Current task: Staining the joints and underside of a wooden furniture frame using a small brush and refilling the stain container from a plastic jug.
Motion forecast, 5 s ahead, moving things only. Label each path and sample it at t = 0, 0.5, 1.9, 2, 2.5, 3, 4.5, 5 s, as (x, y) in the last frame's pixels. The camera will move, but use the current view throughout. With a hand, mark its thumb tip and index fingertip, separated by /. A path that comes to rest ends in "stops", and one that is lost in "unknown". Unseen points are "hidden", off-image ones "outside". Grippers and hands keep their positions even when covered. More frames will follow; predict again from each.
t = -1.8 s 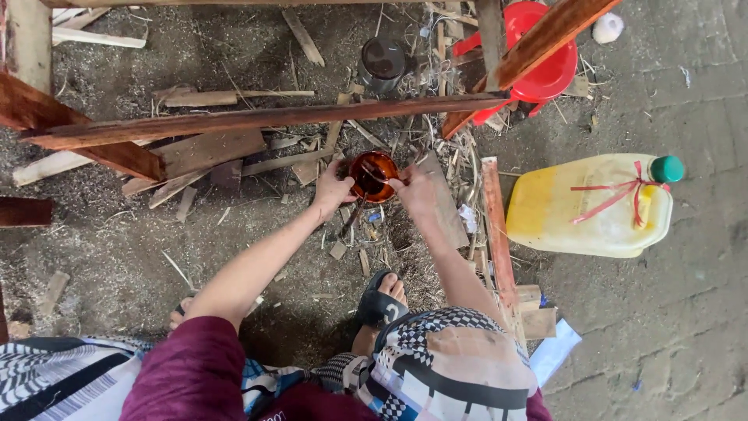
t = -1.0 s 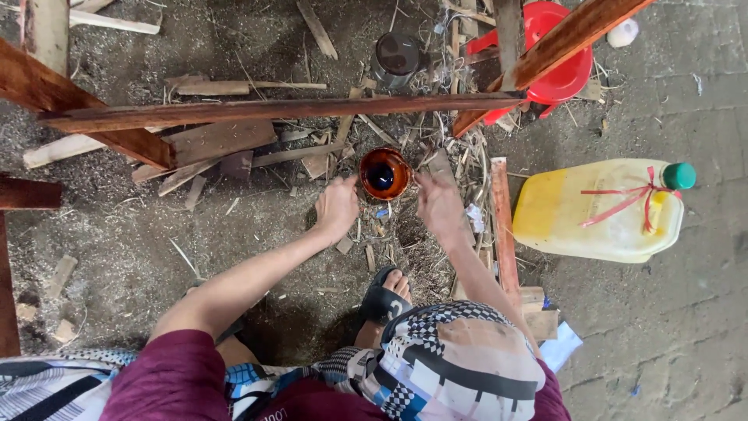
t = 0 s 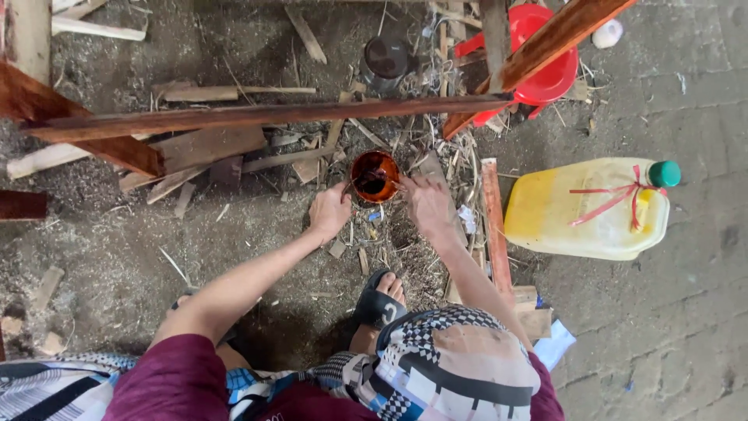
yellow plastic jug with red ribbon: (586, 209) (586, 209) (497, 241) (494, 239) (489, 233) (482, 230) (470, 228) (471, 228)
green jug cap: (665, 174) (665, 174) (478, 225) (473, 223) (466, 211) (458, 199) hidden (438, 202)
small brush with pale handle: (387, 178) (412, 176) stops
thin dark-stained brush: hidden (344, 183) (357, 173) stops
left hand: (350, 194)/(350, 184) (350, 161)/(328, 147) (479, 239)/(504, 222) (474, 238)/(495, 221) (473, 231)/(469, 214) (461, 218)/(464, 204) (449, 202)/(456, 187) (444, 201)/(457, 188)
right hand: (410, 198)/(400, 178) (625, 225)/(650, 224) (516, 240)/(518, 216) (510, 233)/(515, 215) (498, 191)/(514, 211) (498, 174)/(517, 203) (494, 163)/(506, 189) (497, 164)/(507, 190)

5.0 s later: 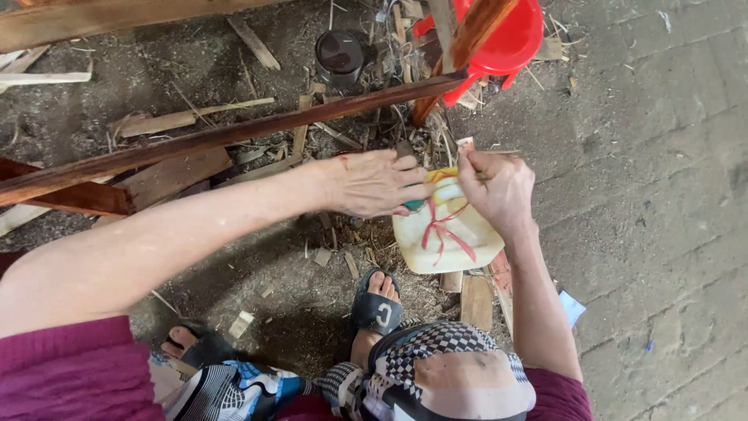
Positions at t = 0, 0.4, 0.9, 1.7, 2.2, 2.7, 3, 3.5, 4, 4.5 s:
green jug cap: (413, 202) (413, 191) (412, 198) (413, 207) (352, 155) (297, 174) (299, 181) (306, 188) (301, 191) (296, 198)
left hand: (412, 204)/(425, 187) (428, 196)/(407, 181) (411, 210)/(418, 181) (411, 214)/(415, 191) (359, 133)/(366, 142) (324, 160)/(320, 149) (332, 173)/(328, 156) (336, 178)/(326, 159) (329, 180)/(326, 164) (321, 185)/(313, 163)
right hand: (462, 156)/(478, 181) (458, 155)/(474, 182) (457, 160)/(476, 185) (452, 164)/(473, 183) (462, 163)/(478, 189) (455, 164)/(482, 190) (464, 162)/(493, 188) (467, 163)/(497, 189) (467, 163)/(496, 190) (460, 170)/(485, 187)

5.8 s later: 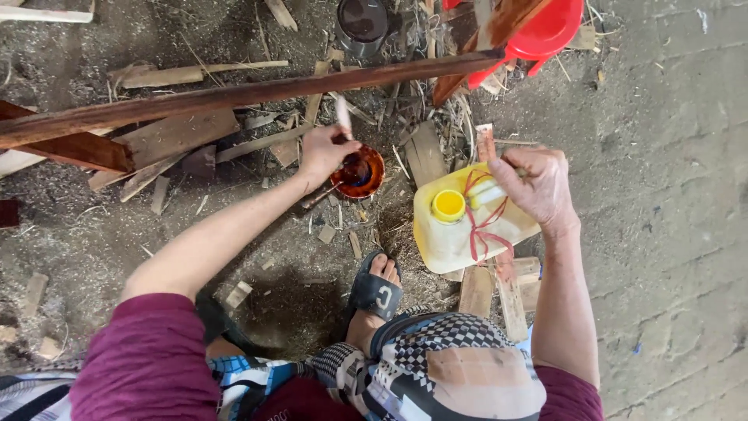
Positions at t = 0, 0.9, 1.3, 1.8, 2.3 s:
yellow plastic jug with red ribbon: (471, 218) (481, 229) (483, 234) (550, 224) (620, 212)
small brush with pale handle: (345, 126) (335, 133) (335, 143) (340, 143) (347, 138)
left hand: (360, 147)/(352, 142) (350, 145)/(337, 145) (354, 153)/(342, 152) (351, 160)/(353, 155) (353, 162)/(355, 164)
right hand: (490, 158)/(514, 185) (498, 196)/(520, 213) (501, 199)/(522, 219) (665, 214)/(642, 241) (739, 222)/(711, 247)

